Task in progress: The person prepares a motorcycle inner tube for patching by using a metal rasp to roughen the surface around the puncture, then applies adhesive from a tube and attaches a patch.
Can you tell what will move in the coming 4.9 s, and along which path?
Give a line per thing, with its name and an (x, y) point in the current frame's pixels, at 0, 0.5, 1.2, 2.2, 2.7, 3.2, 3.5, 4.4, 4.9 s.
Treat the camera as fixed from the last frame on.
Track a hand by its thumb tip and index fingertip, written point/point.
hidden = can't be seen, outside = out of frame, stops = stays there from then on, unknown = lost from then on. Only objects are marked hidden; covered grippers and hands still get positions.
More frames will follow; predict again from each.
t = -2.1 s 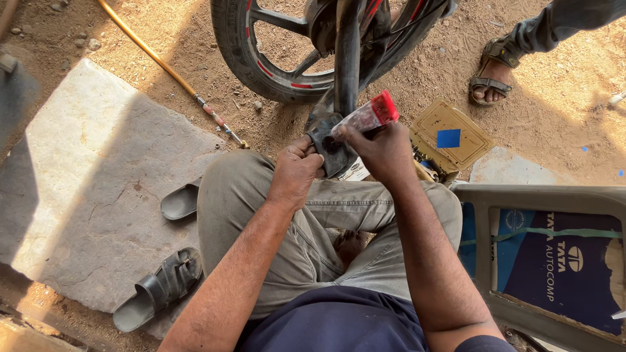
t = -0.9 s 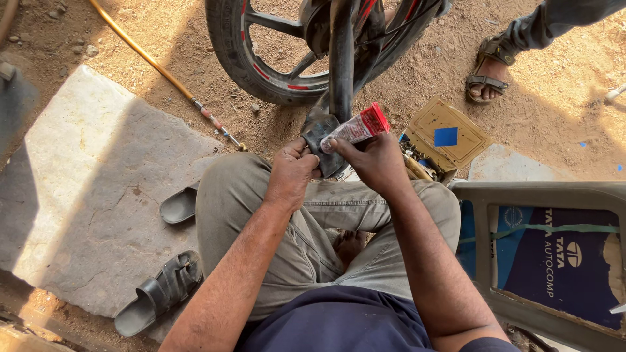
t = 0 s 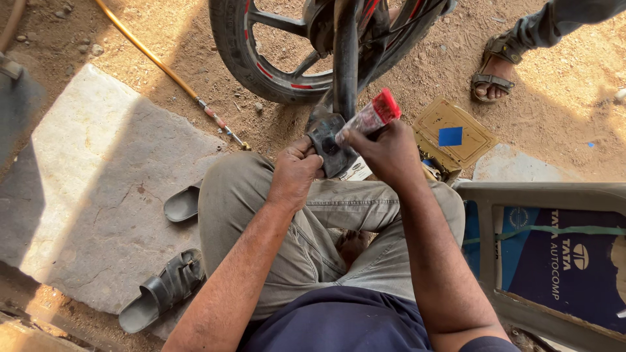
red and white adhesive tube: (370, 116) (367, 124) (376, 128) (368, 117) (362, 123) (358, 124) (361, 125) (378, 123) (452, 101)
right hand: (344, 137)/(349, 136) (343, 138)/(349, 136) (348, 138)/(353, 136) (341, 132)/(346, 133) (339, 137)/(346, 136) (339, 136)/(346, 135) (341, 137)/(347, 135) (347, 138)/(352, 140) (439, 103)/(428, 106)

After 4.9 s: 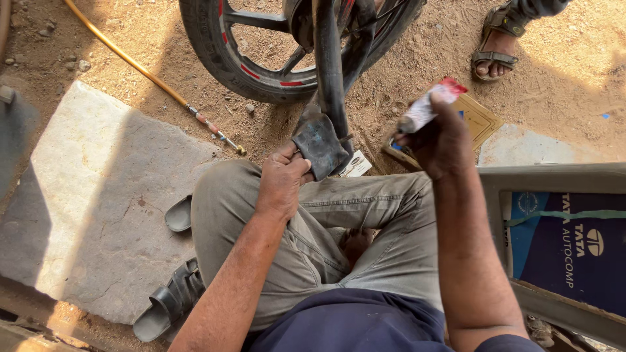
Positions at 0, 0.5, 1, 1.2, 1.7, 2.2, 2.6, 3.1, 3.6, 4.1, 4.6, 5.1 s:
red and white adhesive tube: (430, 105) (434, 125) (441, 133) (445, 136) (445, 136) hidden hidden hidden hidden hidden hidden hidden
black rubber inner tube: (324, 129) (332, 120) (337, 114) (337, 113) (338, 111) (336, 113) (331, 118) stops
tan toolbox with hinged lid: (474, 127) (474, 127) (474, 127) (474, 127) (446, 120) (425, 141) (432, 151) stops
small round blue and black patch: hidden hidden hidden hidden hidden (435, 149) (405, 159) (350, 177) (350, 177) (350, 177) (345, 177) (341, 178)
left hand: (308, 161)/(315, 143) (309, 152)/(318, 130) (312, 149)/(319, 127) (313, 147)/(319, 125) (315, 147)/(320, 125) (319, 157)/(323, 128) (333, 170)/(311, 143) (337, 173)/(313, 130) (342, 179)/(314, 133) (343, 179)/(311, 136) (338, 180)/(312, 138) (335, 179)/(310, 135)
right hand: (429, 99)/(418, 102) (440, 144)/(438, 142) (401, 140)/(398, 132) (400, 141)/(397, 137) (478, 98)/(485, 99) (440, 147)/(441, 148) (413, 157)/(410, 153) (366, 174)/(359, 167) (360, 173)/(350, 162) (358, 173)/(350, 163) (354, 175)/(347, 163) (347, 175)/(343, 178)

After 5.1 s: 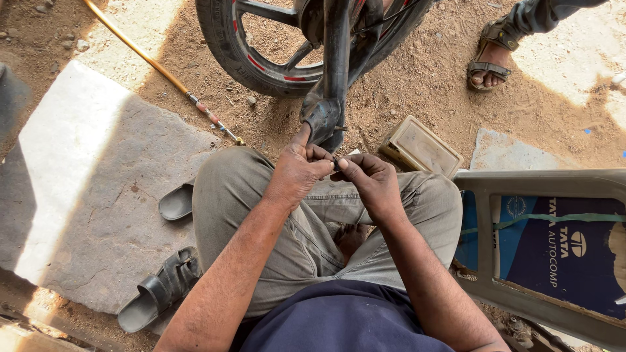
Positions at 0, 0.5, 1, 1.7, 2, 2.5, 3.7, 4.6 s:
small round blue and black patch: (336, 165) (338, 156) (342, 154) (351, 158) (345, 160) (344, 158) (342, 153) (347, 156)
left hand: (331, 165)/(308, 122) (328, 163)/(310, 119) (330, 163)/(316, 111) (335, 155)/(311, 117) (337, 157)/(309, 118) (336, 156)/(311, 118) (333, 153)/(306, 115) (340, 160)/(312, 117)
right hand: (343, 163)/(338, 166) (406, 182)/(396, 187) (402, 146)/(396, 142) (357, 160)/(358, 140) (355, 160)/(351, 142) (354, 157)/(348, 157) (356, 156)/(352, 145) (354, 153)/(347, 144)

